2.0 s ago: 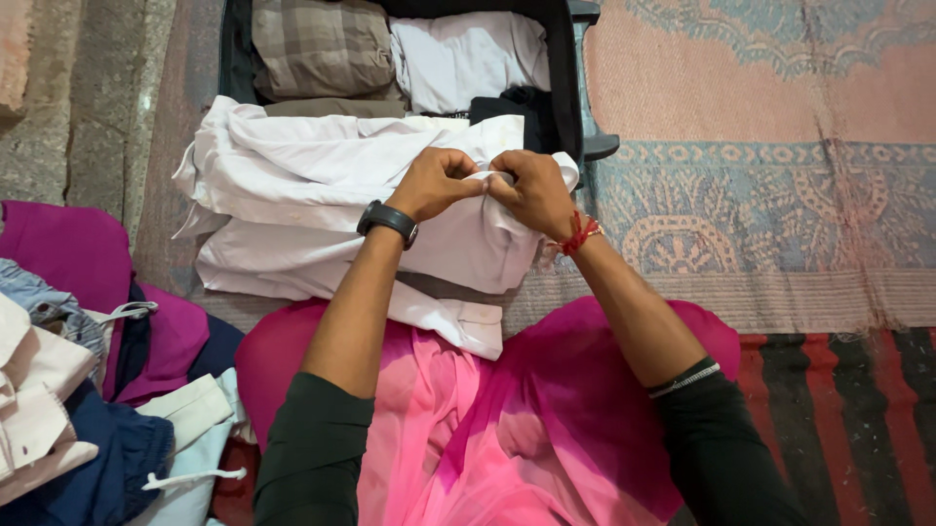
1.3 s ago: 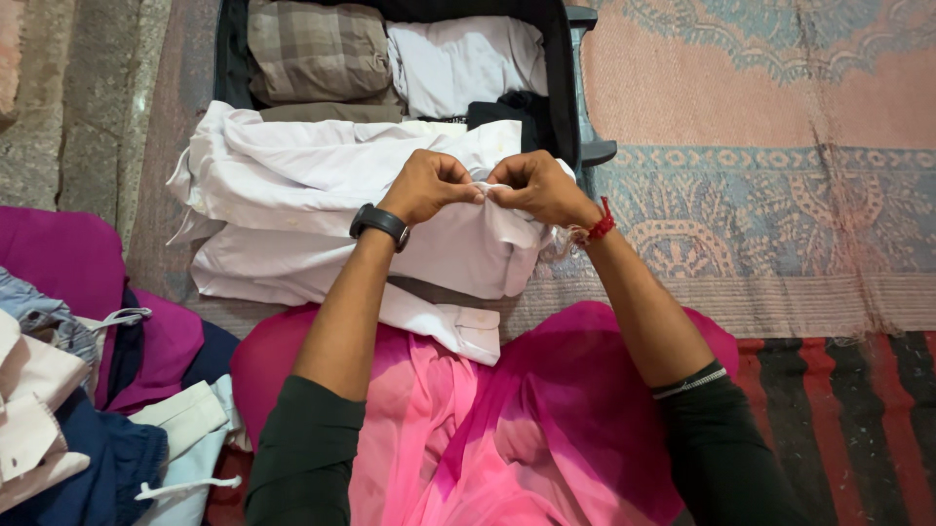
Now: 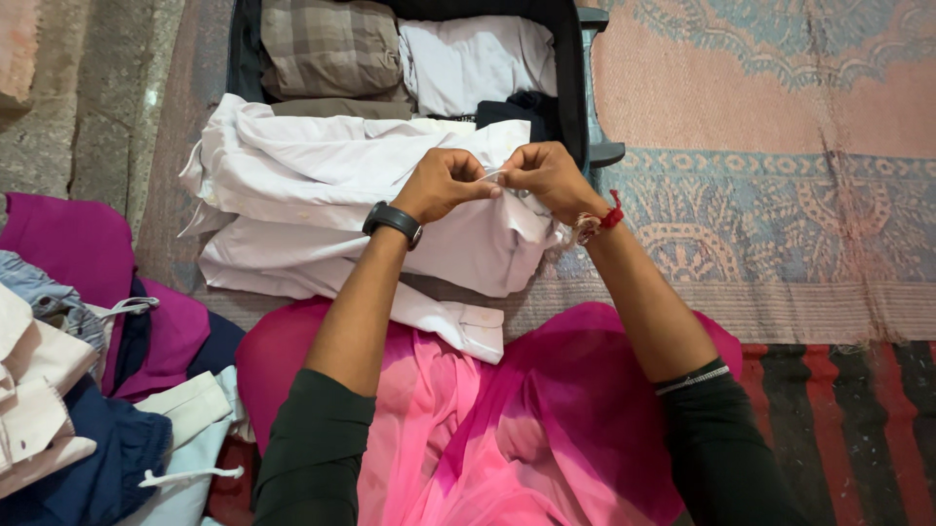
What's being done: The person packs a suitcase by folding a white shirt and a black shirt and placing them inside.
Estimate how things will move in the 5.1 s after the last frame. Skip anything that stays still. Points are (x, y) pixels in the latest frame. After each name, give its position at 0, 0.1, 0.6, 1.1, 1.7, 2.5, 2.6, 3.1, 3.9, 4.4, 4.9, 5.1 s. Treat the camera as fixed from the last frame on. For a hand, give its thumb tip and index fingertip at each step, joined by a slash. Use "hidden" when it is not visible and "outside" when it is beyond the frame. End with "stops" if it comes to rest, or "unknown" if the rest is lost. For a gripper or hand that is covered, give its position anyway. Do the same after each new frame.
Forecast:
white button-up shirt: (377, 205) (378, 205) (375, 196) (382, 200) (393, 201) (402, 205) stops
left hand: (496, 193)/(478, 190) (498, 190)/(477, 188) (504, 183)/(478, 193) (503, 195)/(479, 196) (517, 198)/(499, 183) (462, 175)/(453, 171) (466, 171)/(453, 174) (471, 183)/(461, 179) (476, 185)/(462, 186) (475, 193)/(463, 183) stops
right hand: (504, 179)/(507, 181) (505, 177)/(504, 179) (499, 181)/(502, 180) (500, 179)/(504, 171) (509, 168)/(512, 159) (501, 177)/(509, 163) (508, 158)/(511, 154) (480, 186)/(473, 175) (482, 185)/(488, 181) (488, 183)/(491, 185) (483, 197)/(482, 193) (483, 198)/(485, 198)

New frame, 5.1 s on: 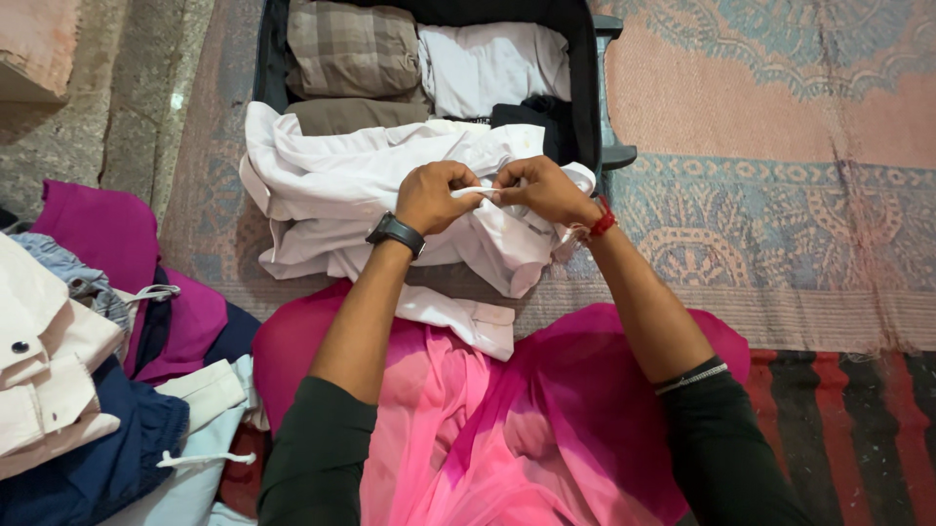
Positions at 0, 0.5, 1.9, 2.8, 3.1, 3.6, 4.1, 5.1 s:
white button-up shirt: (417, 205) (413, 205) (414, 205) (428, 215) (430, 215) (435, 222) (434, 225) (439, 230)
left hand: (480, 197)/(473, 187) (485, 198)/(469, 192) (487, 195)/(468, 188) (452, 192)/(450, 172) (448, 170)/(447, 172) (466, 187)/(465, 174) (468, 194)/(467, 179) (470, 206)/(474, 173)
right hand: (493, 198)/(495, 198) (498, 195)/(495, 192) (498, 180)/(498, 189) (496, 169)/(515, 181) (492, 178)/(503, 158) (479, 183)/(482, 176) (471, 197)/(476, 189) (481, 201)/(483, 193)

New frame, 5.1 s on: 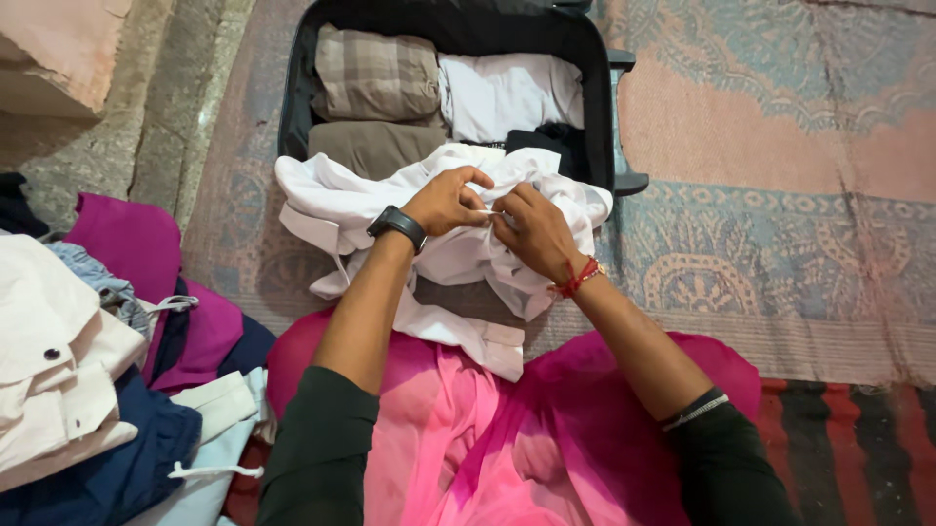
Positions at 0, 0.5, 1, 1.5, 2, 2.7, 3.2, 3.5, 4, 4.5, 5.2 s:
left hand: (484, 221)/(490, 189) (490, 213)/(488, 173) (491, 213)/(477, 172) (493, 212)/(482, 179) (500, 205)/(492, 202) (494, 199)/(487, 208) (477, 201)/(469, 193) (470, 188)/(463, 196) (469, 177)/(454, 192) (483, 194)/(473, 203) (483, 216)/(479, 210)
right hand: (496, 217)/(498, 209) (503, 206)/(508, 216) (501, 205)/(505, 215) (503, 201)/(504, 211) (512, 199)/(521, 182) (512, 189)/(522, 174) (538, 168)/(544, 164) (502, 206)/(506, 183) (503, 226)/(490, 218) (486, 212)/(493, 200) (499, 212)/(503, 206)

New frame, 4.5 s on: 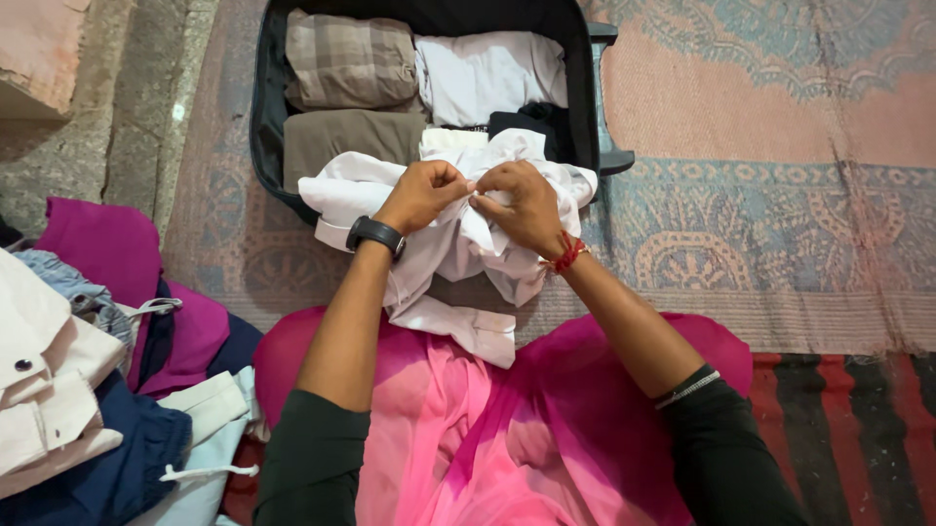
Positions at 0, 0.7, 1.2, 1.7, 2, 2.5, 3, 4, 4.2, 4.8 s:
left hand: (469, 184)/(460, 195) (471, 207)/(467, 201) (476, 214)/(470, 210) (473, 212)/(468, 203) (476, 212)/(473, 203) (481, 209)/(476, 202) (480, 185)/(475, 193) (468, 165)/(466, 178) (469, 168)/(466, 178) (477, 173)/(467, 185)
right hand: (473, 203)/(479, 190) (486, 202)/(490, 196) (488, 209)/(489, 206) (487, 205)/(489, 200) (491, 202)/(489, 202) (496, 197)/(505, 200) (491, 183)/(490, 181) (478, 164)/(483, 165) (478, 167)/(483, 168) (483, 173)/(491, 176)

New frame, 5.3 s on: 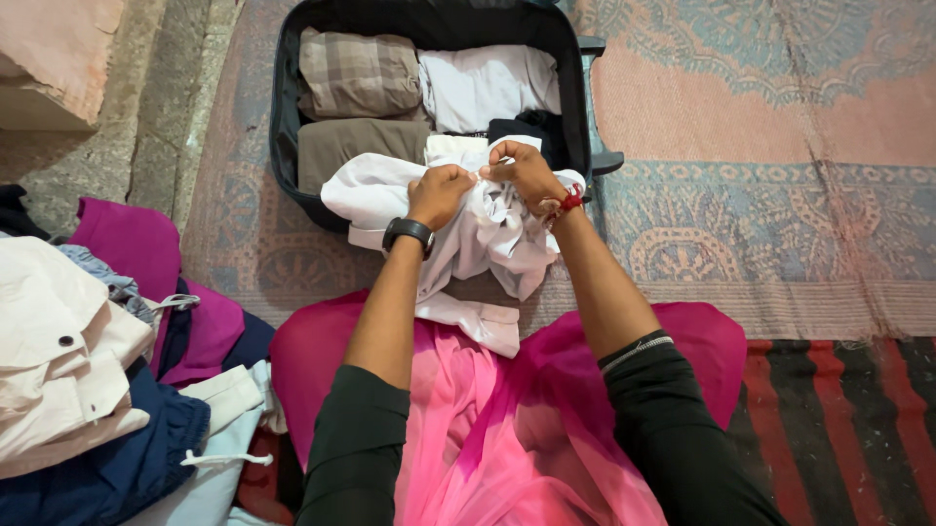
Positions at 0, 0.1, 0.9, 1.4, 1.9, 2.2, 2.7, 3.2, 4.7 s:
left hand: (473, 177)/(467, 188) (472, 176)/(469, 187) (474, 188)/(471, 187) (473, 183)/(472, 187) (465, 192)/(467, 177) (444, 195)/(435, 181) (443, 187)/(440, 179) (448, 162)/(443, 161) (469, 180)/(459, 183)
right hand: (483, 173)/(492, 166) (485, 171)/(493, 165) (484, 177)/(489, 169) (483, 184)/(479, 181) (487, 163)/(491, 168) (515, 133)/(519, 144) (513, 135)/(520, 147) (487, 155)/(485, 142) (473, 177)/(474, 183)

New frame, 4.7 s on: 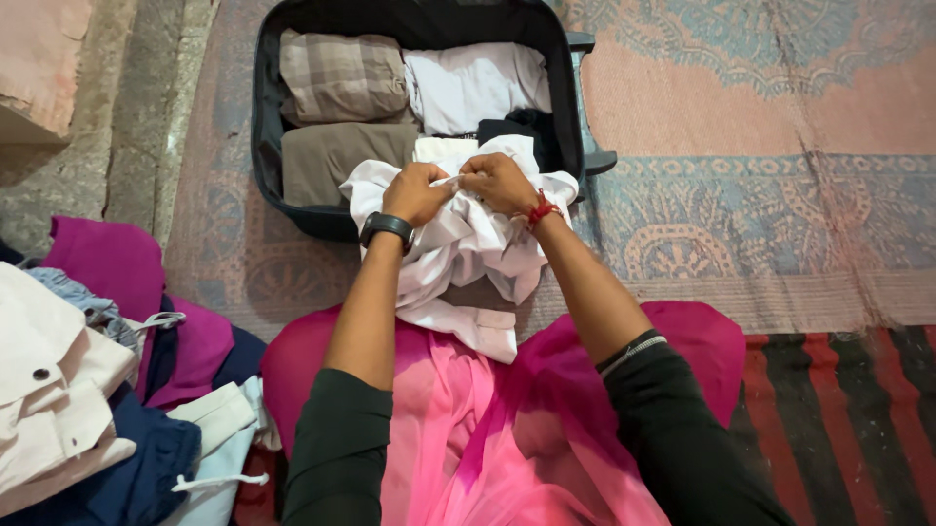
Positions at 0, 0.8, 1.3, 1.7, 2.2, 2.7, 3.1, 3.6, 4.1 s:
left hand: (459, 184)/(448, 188) (459, 199)/(445, 197) (462, 191)/(445, 193) (444, 186)/(446, 191) (449, 192)/(444, 192) (438, 196)/(432, 175) (435, 193)/(429, 176) (415, 168)/(423, 166) (428, 191)/(422, 170)
right hand: (462, 181)/(463, 187) (466, 196)/(465, 200) (467, 186)/(465, 193) (461, 196)/(470, 201) (453, 194)/(462, 196) (459, 194)/(462, 173) (446, 208)/(461, 201) (437, 197)/(432, 193) (444, 184)/(445, 185)

